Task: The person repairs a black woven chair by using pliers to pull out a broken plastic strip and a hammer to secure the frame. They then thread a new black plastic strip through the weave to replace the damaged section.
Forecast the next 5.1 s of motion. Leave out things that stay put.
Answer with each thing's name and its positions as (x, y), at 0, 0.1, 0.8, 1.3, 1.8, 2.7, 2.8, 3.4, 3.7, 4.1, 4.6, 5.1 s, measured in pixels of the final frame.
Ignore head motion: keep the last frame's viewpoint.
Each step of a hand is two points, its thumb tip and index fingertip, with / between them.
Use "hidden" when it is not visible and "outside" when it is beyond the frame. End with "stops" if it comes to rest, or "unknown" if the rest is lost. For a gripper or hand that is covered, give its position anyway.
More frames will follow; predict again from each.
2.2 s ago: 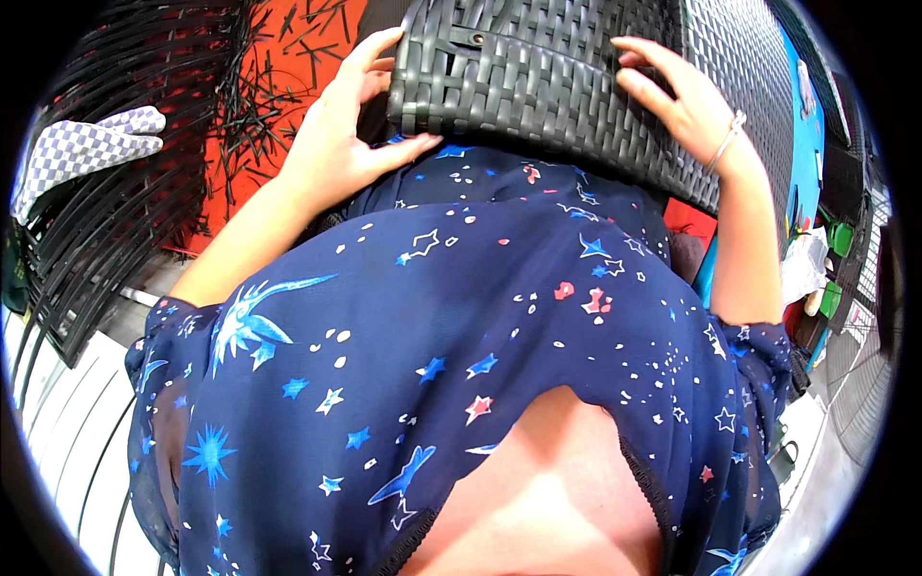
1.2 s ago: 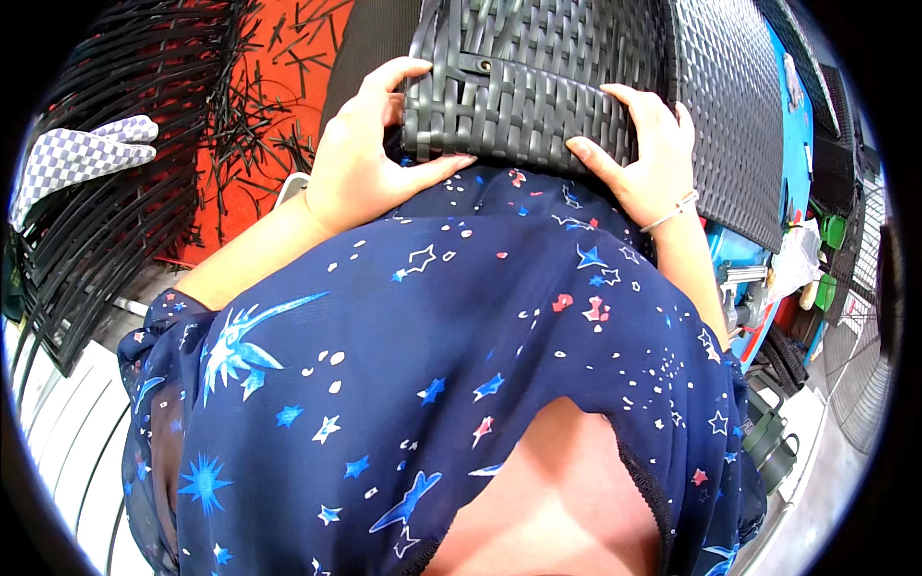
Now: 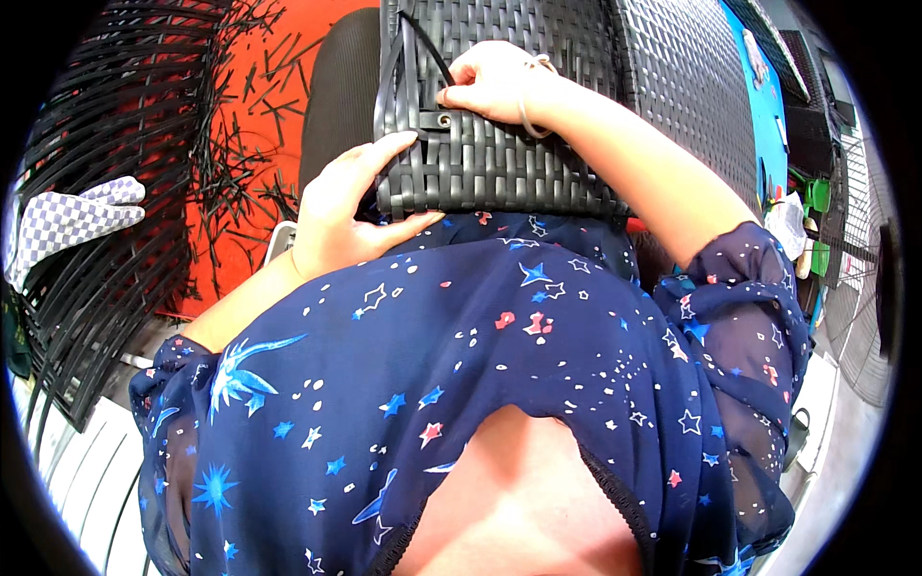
black woven chair panel: (504, 101) (505, 96) (498, 97) (512, 88) (518, 89) (484, 86) (490, 84) (493, 94) (493, 93) (490, 82) (480, 91) (509, 122)
short black plastic strip: (431, 49) (426, 45) (492, 56) (534, 66) (546, 60) hidden hidden hidden hidden hidden hidden hidden
long black plastic strip: (411, 69) (411, 69) (411, 69) (411, 69) (411, 69) (411, 69) (411, 69) (406, 67) (435, 75) (421, 39) (447, 64) (437, 95)
left hand: (429, 215)/(410, 135) (430, 214)/(410, 134) (403, 207)/(370, 123) (413, 201)/(380, 114) (419, 209)/(396, 122) (372, 127)/(366, 90) (378, 122)/(370, 83) (380, 127)/(399, 95) (381, 127)/(401, 99) (383, 126)/(402, 100) (384, 156)/(393, 119) (387, 192)/(394, 154)
right hand: (432, 104)/(467, 100) (434, 102)/(469, 96) (564, 76)/(597, 81) (548, 125)/(582, 117) (576, 88)/(591, 94) (436, 69)/(437, 65) (429, 73)/(419, 56) (418, 70)/(419, 58) (454, 52)/(445, 41) (443, 47)/(435, 37) (442, 34)/(434, 33) (425, 92)/(417, 116)

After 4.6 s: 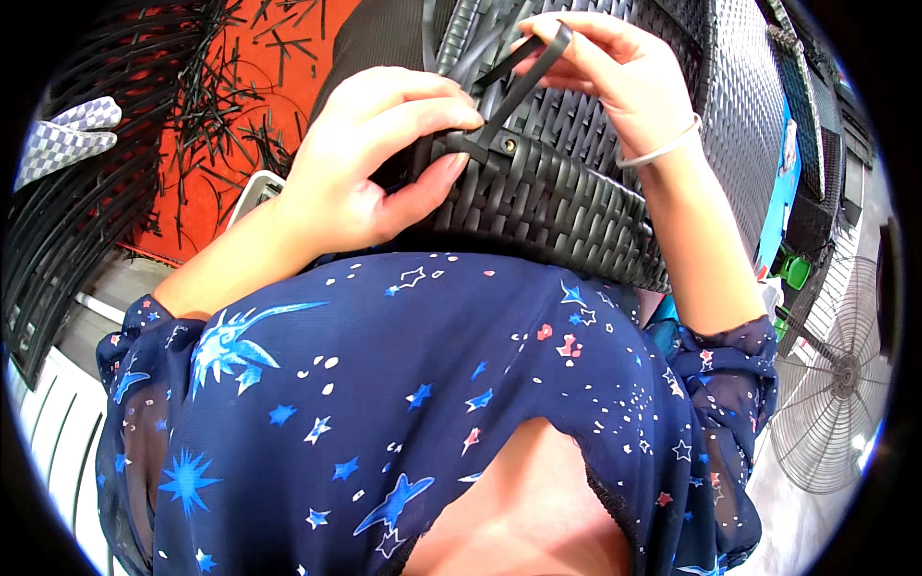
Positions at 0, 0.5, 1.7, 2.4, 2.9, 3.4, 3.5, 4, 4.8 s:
black woven chair panel: (576, 130) (603, 183) (577, 198) (586, 195) (566, 198) (566, 194) (567, 190) (582, 185) (590, 174)
long black plastic strip: (533, 72) (512, 103) (467, 111) (531, 128) (522, 143) (485, 126) (470, 115) (491, 93) (522, 85)
left hand: (440, 155)/(468, 119) (443, 207)/(473, 173) (418, 212)/(449, 189) (434, 178)/(463, 154) (406, 187)/(449, 172) (400, 196)/(447, 175) (412, 192)/(459, 173) (410, 201)/(446, 182) (413, 185)/(447, 164)
right hand: (547, 42)/(532, 34) (505, 96)/(480, 115) (487, 96)/(452, 110) (602, 159)/(525, 162) (597, 196)/(547, 179) (496, 142)/(496, 154) (487, 130)/(496, 150) (530, 29)/(514, 13) (587, 33)/(583, 22)

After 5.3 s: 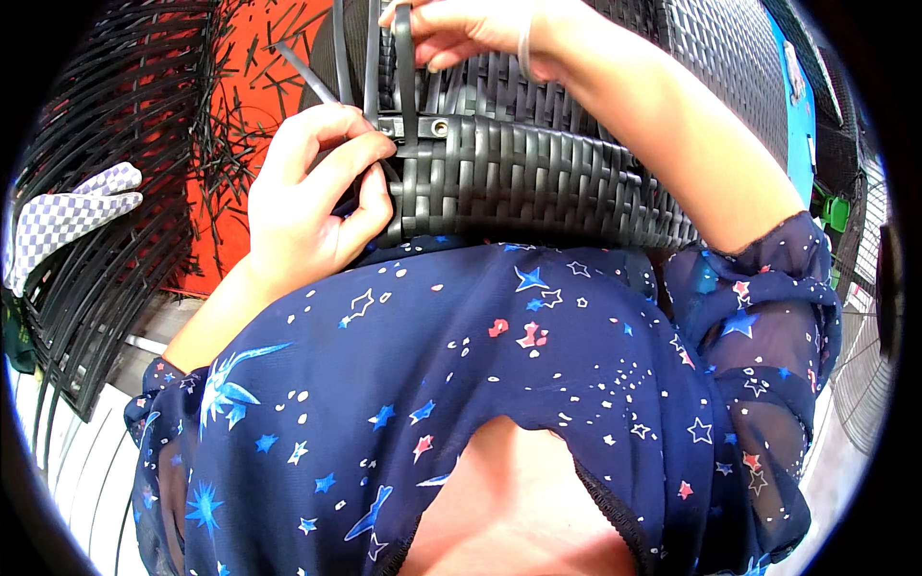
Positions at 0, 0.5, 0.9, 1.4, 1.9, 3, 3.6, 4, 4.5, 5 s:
black woven chair panel: (530, 115) (537, 116) (535, 115) (525, 113) (527, 111) (535, 142) (527, 120) (520, 104) (531, 103) (536, 114)
long black plastic strip: (405, 50) (428, 64) (439, 52) (437, 58) (442, 48) (427, 86) (436, 80) (437, 70) (442, 63) (452, 63)
left hand: (374, 163)/(391, 141) (379, 162)/(396, 140) (380, 161)/(396, 140) (380, 167)/(394, 146) (372, 172)/(392, 147) (373, 186)/(396, 161) (360, 181)/(363, 164) (389, 160)/(409, 160) (359, 129)/(353, 156) (361, 134)/(383, 148)
right hand: (399, 20)/(389, 22) (415, 56)/(430, 36) (435, 18)/(452, 57) outside outside (414, 109)/(410, 103) (411, 108)/(411, 107) (416, 102)/(417, 99) (421, 95)/(423, 95) (438, 66)/(437, 74)

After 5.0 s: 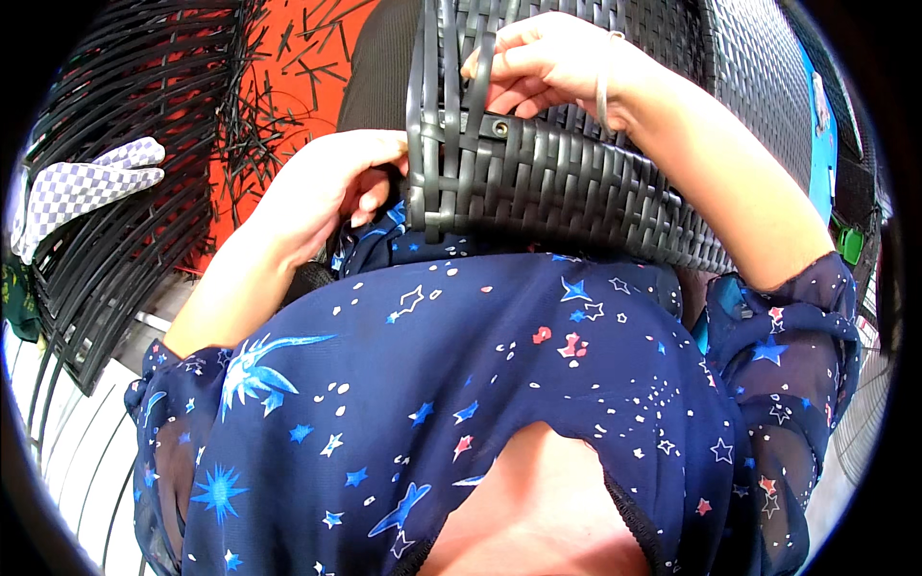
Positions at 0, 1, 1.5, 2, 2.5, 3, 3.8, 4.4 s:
black woven chair panel: (565, 122) (559, 120) (554, 111) (549, 89) (565, 73) (569, 74) (577, 45) (564, 47)
long black plastic strip: (483, 69) (471, 75) (477, 80) (452, 97) (476, 90) (463, 92) (481, 67) (476, 77)
left hand: (393, 136)/(414, 151) (394, 117)/(413, 133) (392, 128)/(442, 117) (373, 124)/(440, 111) (400, 103)/(454, 91) (443, 94)/(445, 97) (467, 77)/(456, 82) (455, 87)/(447, 93)
right hand: (469, 71)/(467, 80) (460, 90)/(460, 97) (504, 91)/(503, 60) (485, 169)/(490, 134) (520, 162)/(497, 122) (507, 174)/(485, 139) (500, 103)/(520, 95) (499, 132)/(499, 115)

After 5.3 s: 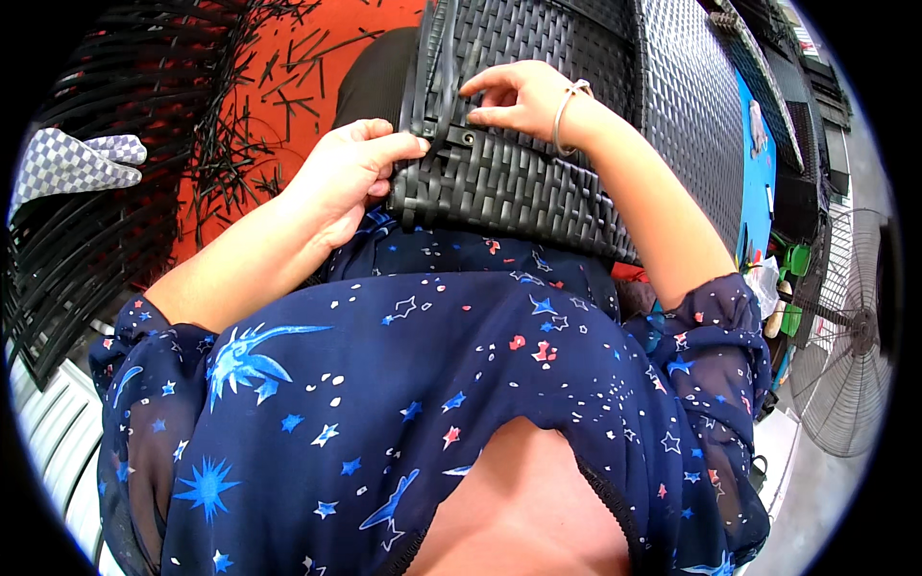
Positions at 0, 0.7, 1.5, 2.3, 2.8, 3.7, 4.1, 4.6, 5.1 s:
black woven chair panel: (526, 115) (515, 118) (521, 142) (508, 148) (519, 124) (531, 109) (513, 105) (510, 109) (508, 112)
long black plastic strip: (448, 101) (437, 108) (432, 121) (427, 123) (444, 112) (465, 106) (444, 97) (434, 148) (432, 151)
left hand: (426, 145)/(401, 141) (411, 153)/(387, 150) (403, 162)/(385, 155) (367, 151)/(391, 170) (378, 189)/(398, 162) (418, 162)/(436, 133) (405, 151)/(415, 137) (406, 151)/(418, 130) (401, 151)/(420, 129)
right hand: (467, 118)/(461, 99) (442, 132)/(444, 144) (425, 141)/(452, 143) (420, 137)/(440, 142) (431, 134)/(451, 138) (446, 124)/(453, 136) (472, 92)/(458, 78) (464, 154)/(455, 136) (443, 161)/(479, 172)

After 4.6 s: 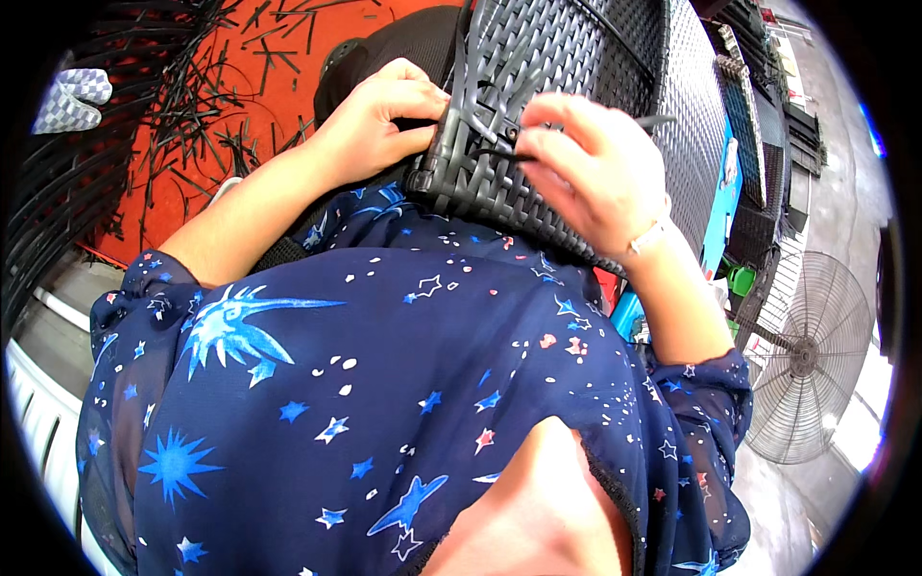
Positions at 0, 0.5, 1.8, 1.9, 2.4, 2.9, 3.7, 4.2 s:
black woven chair panel: (555, 122) (551, 124) (575, 119) (573, 118) (569, 115) (566, 105) stops
long black plastic strip: (504, 154) (488, 150) hidden hidden hidden hidden (505, 146) (610, 157)
long black plastic strip: (480, 125) (484, 127) (502, 128) (502, 131) (499, 129) (496, 119) (497, 123) (495, 113)
left hand: (437, 135)/(456, 117) (432, 134)/(460, 117) (460, 158)/(468, 146) (459, 160)/(470, 149) (460, 151)/(480, 144) (457, 154)/(465, 143) (470, 157)/(492, 151) (471, 146)/(493, 139)
right hand: (528, 166)/(529, 149) (501, 165)/(525, 180) (519, 155)/(537, 160) (519, 160)/(537, 166) (506, 168)/(521, 165) (511, 141)/(532, 142) (520, 158)/(527, 156) (516, 133)/(518, 118)

